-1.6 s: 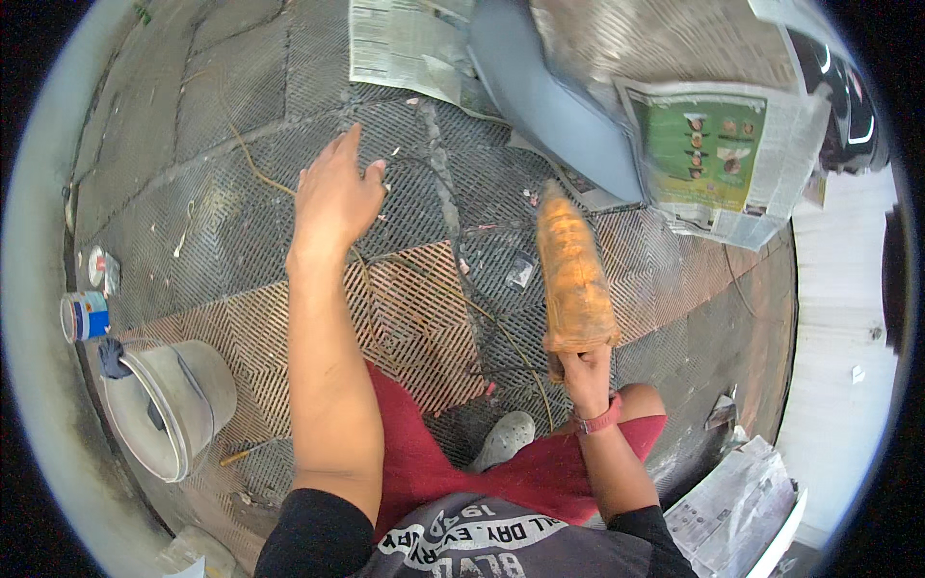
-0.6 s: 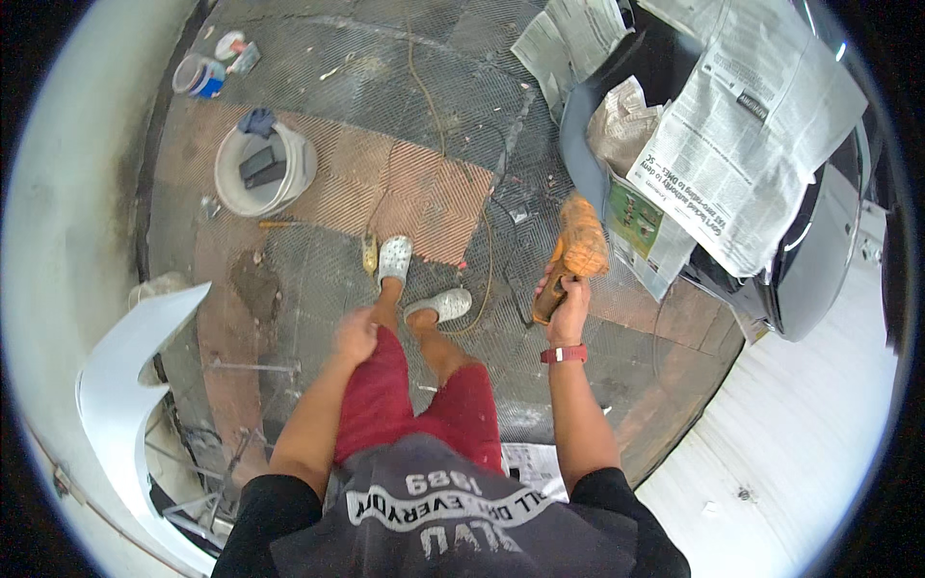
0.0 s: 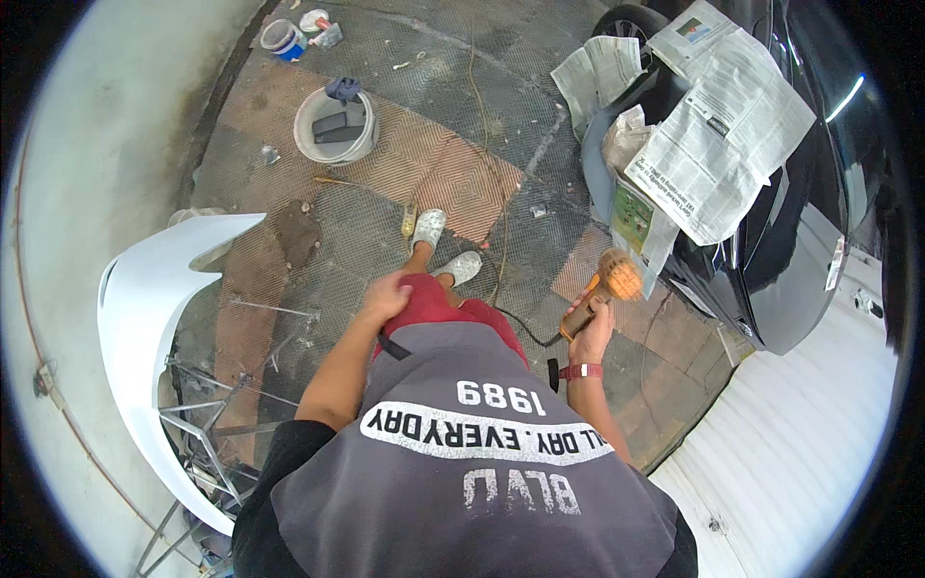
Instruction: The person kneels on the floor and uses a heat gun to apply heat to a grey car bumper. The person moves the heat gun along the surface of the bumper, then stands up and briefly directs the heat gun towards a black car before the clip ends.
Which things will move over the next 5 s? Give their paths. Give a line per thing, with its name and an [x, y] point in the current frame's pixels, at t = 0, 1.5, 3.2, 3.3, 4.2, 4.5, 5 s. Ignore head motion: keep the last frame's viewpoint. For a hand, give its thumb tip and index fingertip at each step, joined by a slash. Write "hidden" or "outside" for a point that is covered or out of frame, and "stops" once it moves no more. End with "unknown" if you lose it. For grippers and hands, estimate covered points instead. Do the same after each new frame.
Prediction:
black power cord: [517, 321] [632, 168] outside outside outside outside outside
left hand: [410, 289]/[402, 274] [363, 136]/[367, 146] unknown

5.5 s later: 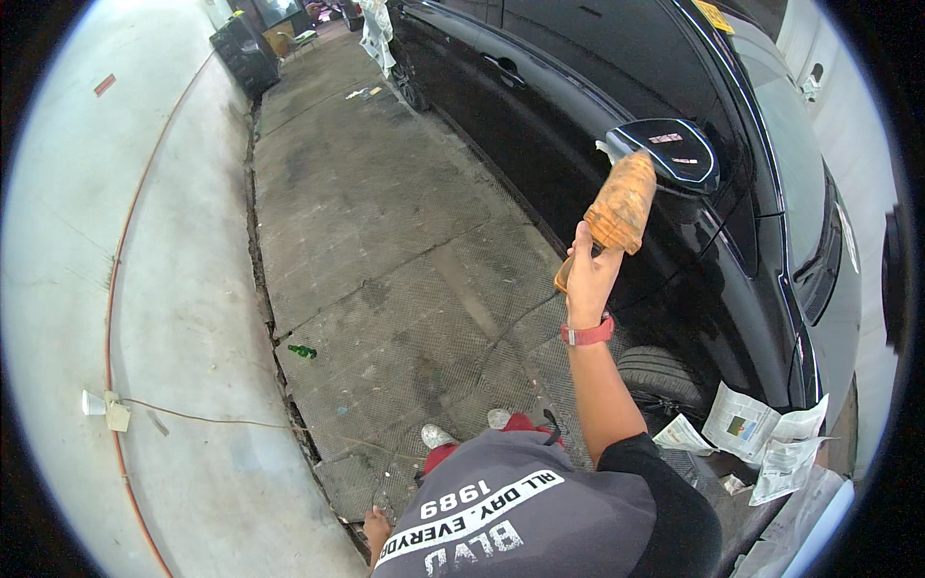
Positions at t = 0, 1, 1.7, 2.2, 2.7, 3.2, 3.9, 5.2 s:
orange heat gun: [619, 207] [586, 205] [645, 223] [593, 197] [346, 411] [355, 489] [362, 487] [366, 491]
black power cord: [491, 347] [522, 369] [543, 354] [514, 408] [373, 561] [423, 514] stops
left hand: [376, 505]/[378, 515] [384, 506]/[388, 515] [398, 516]/[401, 525] outside outside [406, 576]/[407, 575] [490, 514]/[502, 509] [515, 510]/[522, 498]
right hand: [580, 224]/[589, 222] [574, 245]/[589, 228] [603, 238]/[606, 239] [555, 245]/[557, 220] [350, 455]/[352, 451] [353, 506]/[336, 498] [372, 503]/[367, 497] [333, 478]/[329, 475]

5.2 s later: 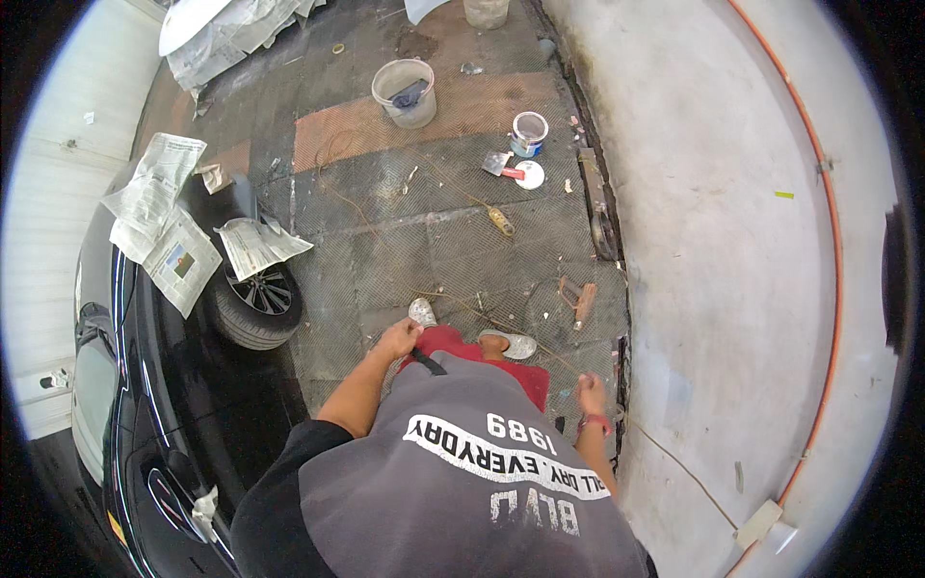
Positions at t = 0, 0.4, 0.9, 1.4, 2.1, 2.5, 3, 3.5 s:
left hand: [419, 331]/[413, 331] [333, 326]/[333, 332] [360, 295]/[361, 303] [385, 213]/[383, 222] [402, 203]/[395, 213] [405, 201]/[398, 205] [434, 180]/[430, 187] [479, 117]/[476, 113]
right hand: [580, 378]/[586, 374] [547, 372]/[557, 370] [550, 345]/[560, 343] [599, 243]/[608, 245] [569, 257]/[573, 264] [546, 200]/[555, 203] [498, 176]/[502, 184] [493, 182]/[492, 188]

